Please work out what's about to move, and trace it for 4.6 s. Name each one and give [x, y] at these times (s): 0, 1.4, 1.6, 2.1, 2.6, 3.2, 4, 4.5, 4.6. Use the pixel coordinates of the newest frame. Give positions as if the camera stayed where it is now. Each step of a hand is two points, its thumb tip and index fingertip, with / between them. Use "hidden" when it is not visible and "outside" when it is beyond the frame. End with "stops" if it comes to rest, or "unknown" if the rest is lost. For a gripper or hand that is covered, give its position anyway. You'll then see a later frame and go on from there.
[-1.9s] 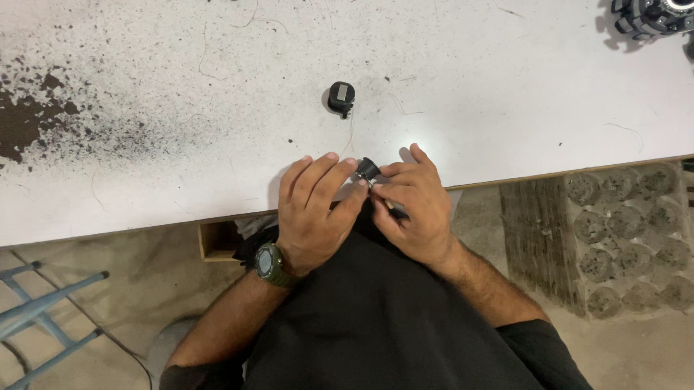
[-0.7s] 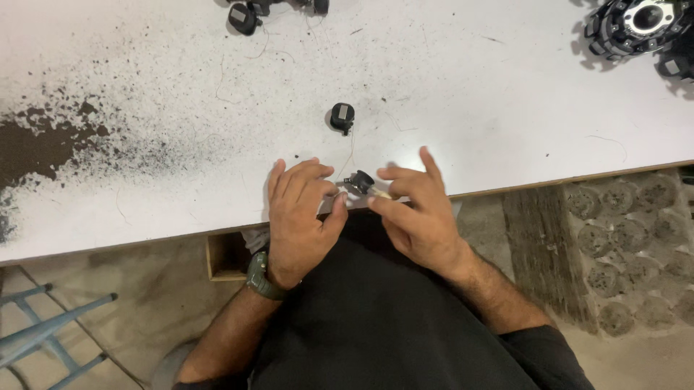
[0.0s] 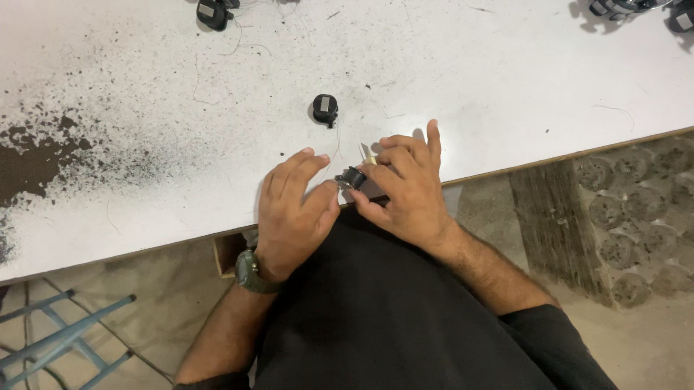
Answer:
small black coil bobbin: [352, 178] [360, 180] [360, 180] [444, 36] stops
small black coil bobbin: [325, 108] [325, 108] [325, 108] [322, 108] [358, 172] stops
small blade knife with taped handle: [371, 161] [380, 208] [381, 207] [400, 133] [379, 154] [380, 189] [383, 207] [376, 208] [368, 193]
left hand: [332, 190]/[332, 185] [347, 192]/[338, 190] [346, 191]/[338, 187] [342, 106]/[335, 107] [337, 186]/[341, 158] [348, 191]/[344, 183] [347, 188]/[343, 183] [344, 193]/[345, 185] [340, 195]/[336, 191]
right hand: [353, 196]/[362, 171] [369, 202]/[371, 198] [370, 199]/[368, 194] [392, 161]/[386, 140] [363, 188]/[373, 166] [375, 197]/[377, 193] [372, 200]/[374, 197] [366, 195]/[363, 195] [369, 198]/[360, 196]

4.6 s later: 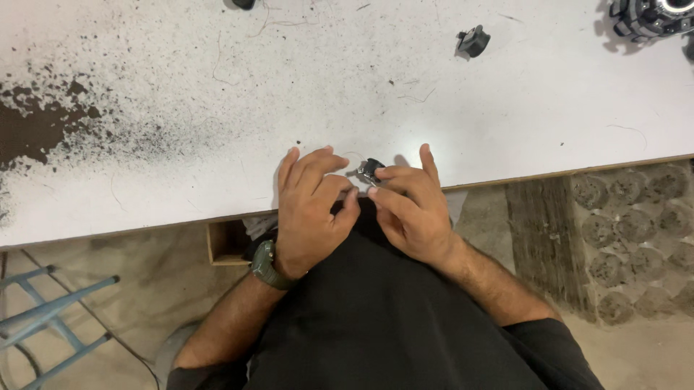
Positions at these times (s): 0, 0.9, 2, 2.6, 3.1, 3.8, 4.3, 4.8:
small black coil bobbin: [371, 171] [373, 177] [378, 168] [487, 61] stops
small black coil bobbin: hidden hidden hidden hidden hidden [331, 132] [366, 171] [381, 174]
small blade knife with taped handle: [381, 191] [388, 160] [400, 202] [427, 114] [375, 161] [437, 144] [392, 156] [409, 157]
left hand: [353, 191]/[350, 186] [362, 183]/[361, 170] [365, 186]/[360, 179] unknown
right hand: [381, 196]/[374, 193] [370, 192]/[376, 169] [386, 186]/[385, 181] [423, 116]/[426, 103] [374, 170]/[373, 155] [438, 164]/[433, 155] [369, 189]/[378, 163] [387, 195]/[397, 170]

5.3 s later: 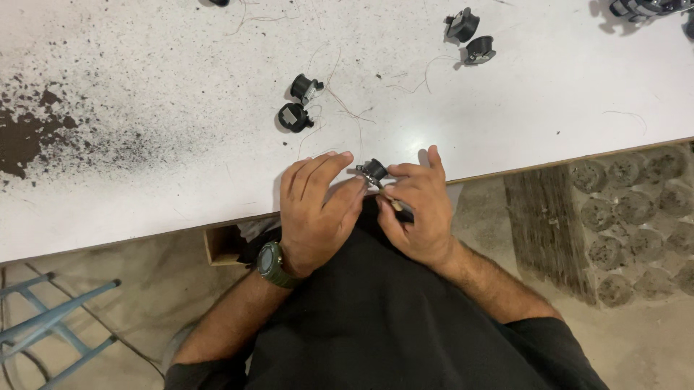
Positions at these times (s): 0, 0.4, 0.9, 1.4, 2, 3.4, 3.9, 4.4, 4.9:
small black coil bobbin: [373, 171] [375, 173] [371, 174] [371, 174] [375, 170] [374, 183] [380, 179] [405, 138] [471, 59]
small black coil bobbin: [293, 117] [293, 117] [293, 117] [293, 117] [293, 117] [293, 117] [293, 117] [293, 117] [325, 148]
small blade knife with taped handle: [395, 204] [395, 209] [385, 195] [391, 206] [395, 151] [394, 165] [398, 206] [426, 161] [413, 136]
left hand: [359, 190]/[358, 179] [365, 188]/[367, 187] [359, 190]/[356, 184] [361, 191]/[361, 183] [353, 186]/[375, 140] [354, 185]/[354, 179] [367, 191]/[359, 189] [353, 206]/[346, 192] [326, 149]/[328, 133]
right hand: [383, 199]/[389, 191] [382, 199]/[386, 194] [381, 204]/[383, 204] [381, 196]/[384, 197] [383, 189]/[391, 160] [375, 196]/[384, 169] [388, 201]/[392, 193] [415, 160]/[422, 152] [402, 169]/[395, 153]

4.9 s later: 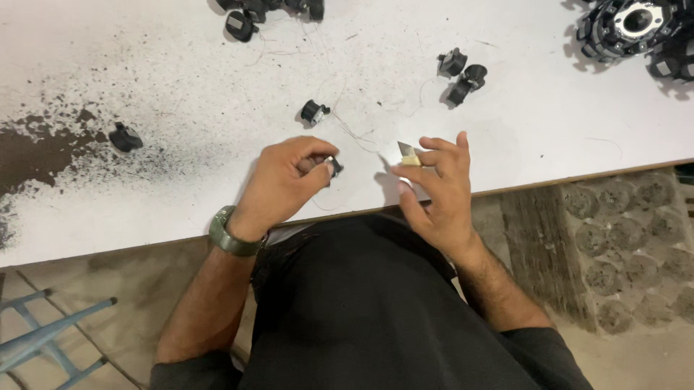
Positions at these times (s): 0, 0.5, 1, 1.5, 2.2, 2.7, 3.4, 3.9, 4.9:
small black coil bobbin: [330, 167] [371, 185] [372, 189] [371, 190] [371, 190] [367, 192] [370, 191] [372, 196] [376, 198]
small blade knife with taped handle: [410, 158] [392, 169] [403, 196] [393, 227] [390, 225] [386, 224] [390, 176] [390, 181] [394, 224]
left hand: [331, 168]/[332, 154] [346, 197]/[352, 172] [360, 205]/[358, 196] [359, 207]/[358, 201] [358, 203]/[356, 197] [357, 206]/[358, 197] [363, 197]/[362, 180] [361, 205]/[361, 197] [364, 210]/[358, 205]
right hand: [400, 188]/[393, 173] [373, 202]/[384, 181] [385, 211]/[389, 201] [381, 218]/[384, 212] [380, 217]/[382, 212] [377, 212]/[376, 212] [373, 209]/[378, 183] [370, 209]/[379, 188] [381, 219]/[384, 212]

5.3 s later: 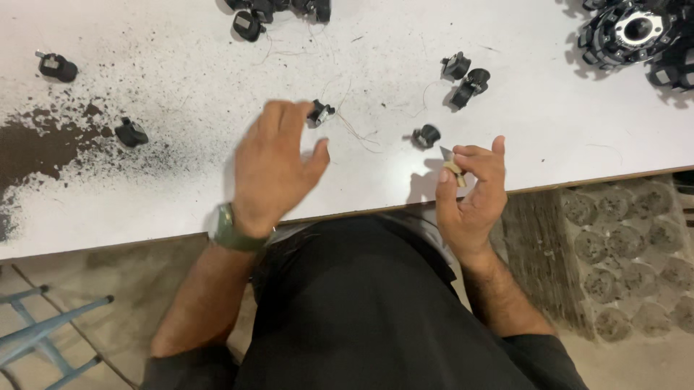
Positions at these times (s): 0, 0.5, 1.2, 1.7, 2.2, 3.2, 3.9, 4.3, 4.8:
small black coil bobbin: [426, 136] [440, 100] stops
small black coil bobbin: [319, 112] [347, 172] [367, 188] [369, 188] [369, 189] [370, 187] [371, 189] [370, 194] [370, 196]
small blade knife with taped handle: [452, 167] [402, 168] [402, 183] [389, 217] [389, 220] [403, 169] [388, 181] stops
left hand: [328, 146]/[313, 114] [343, 186]/[344, 158] [355, 207]/[351, 201] [355, 207]/[356, 203] [355, 201]/[353, 199] [352, 195]/[350, 179] [375, 188]/[369, 182] [360, 197]/[357, 182] [357, 204]/[359, 194]
right hand: [437, 174]/[446, 164] [394, 200]/[390, 180] [383, 207]/[385, 191] [379, 211]/[381, 205] [379, 214]/[380, 207] [385, 203]/[389, 180] [369, 208]/[377, 187] stops

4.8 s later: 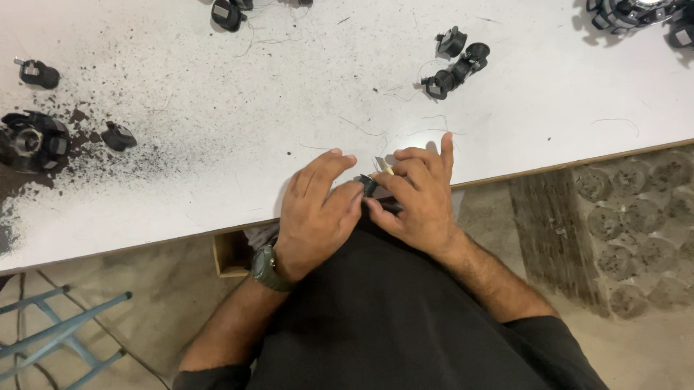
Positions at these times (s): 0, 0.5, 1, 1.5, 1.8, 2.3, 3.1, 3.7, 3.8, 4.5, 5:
small black coil bobbin: [367, 185] [369, 183] [377, 183] [450, 105] [457, 95] stops
small black coil bobbin: [118, 138] [118, 138] [118, 138] [118, 138] [118, 138] [118, 138] [362, 181] stops
small blade knife with taped handle: [387, 170] [399, 173] [397, 212] [480, 131] [436, 129] [341, 214] [384, 162] [393, 167] [395, 164] [390, 210] [390, 212]
left hand: [354, 194]/[354, 184] [352, 190]/[346, 184] [366, 195]/[360, 192] [359, 162]/[346, 128] [408, 177]/[398, 116] [146, 131]/[93, 115] [364, 195]/[364, 187] [360, 199]/[355, 191] [359, 198]/[352, 190] [358, 202]/[358, 196] [354, 193]/[351, 190]
right hand: [368, 200]/[376, 178] [380, 200]/[385, 184] [385, 203]/[384, 197] [471, 136]/[485, 124] [438, 136]/[444, 120] [349, 216]/[342, 204] [375, 197]/[377, 172] [373, 197]/[382, 173] [379, 198]/[385, 179] [379, 206]/[381, 200] [380, 205]/[382, 202]

